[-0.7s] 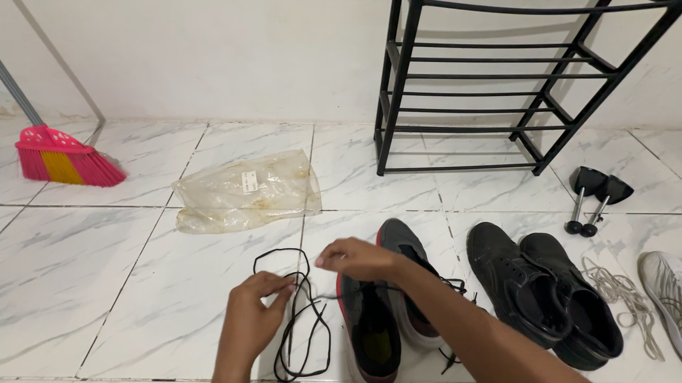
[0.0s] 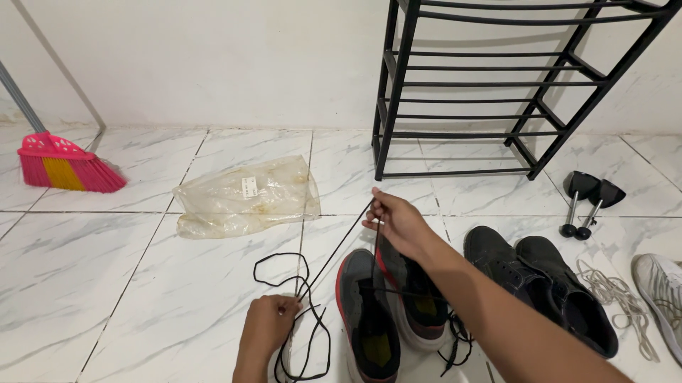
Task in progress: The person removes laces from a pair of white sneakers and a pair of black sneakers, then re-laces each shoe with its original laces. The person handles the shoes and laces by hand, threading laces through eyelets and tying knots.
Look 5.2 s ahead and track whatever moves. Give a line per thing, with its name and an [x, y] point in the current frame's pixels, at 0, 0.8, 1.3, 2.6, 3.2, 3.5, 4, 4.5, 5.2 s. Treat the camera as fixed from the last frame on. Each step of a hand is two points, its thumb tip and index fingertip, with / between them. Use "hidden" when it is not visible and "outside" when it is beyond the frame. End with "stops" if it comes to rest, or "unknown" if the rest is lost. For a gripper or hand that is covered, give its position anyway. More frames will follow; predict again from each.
black shoelace: [304, 298] [303, 278] [298, 277] [301, 278] [302, 277] [303, 278] [334, 283] [339, 286] [348, 292]
left hand: [299, 305]/[295, 307] [332, 298]/[328, 296] [346, 285]/[340, 284] [347, 284]/[347, 279] [351, 288]/[345, 284] [360, 295]/[350, 282] [352, 292]/[343, 286] [353, 293]/[346, 280] [356, 295]/[356, 287]
right hand: [374, 189]/[378, 208] [331, 245]/[329, 259] [364, 304]/[363, 293] [361, 300]/[359, 289] [359, 300]/[359, 290] [362, 296]/[366, 296] [538, 282]/[533, 285] [640, 291]/[628, 302] [609, 341]/[614, 339]

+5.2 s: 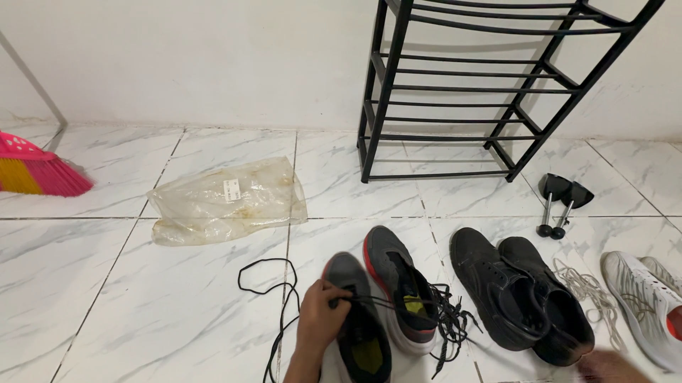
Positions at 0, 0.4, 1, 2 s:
black shoelace: [336, 298] [344, 299] [341, 278] [301, 275]
left hand: [346, 301]/[345, 293] [351, 316]/[353, 306] [366, 279]/[349, 255] [334, 278]/[330, 277]
right hand: [587, 337]/[591, 335] [446, 326]/[449, 319] [381, 223]/[388, 221] [366, 269]/[365, 268]

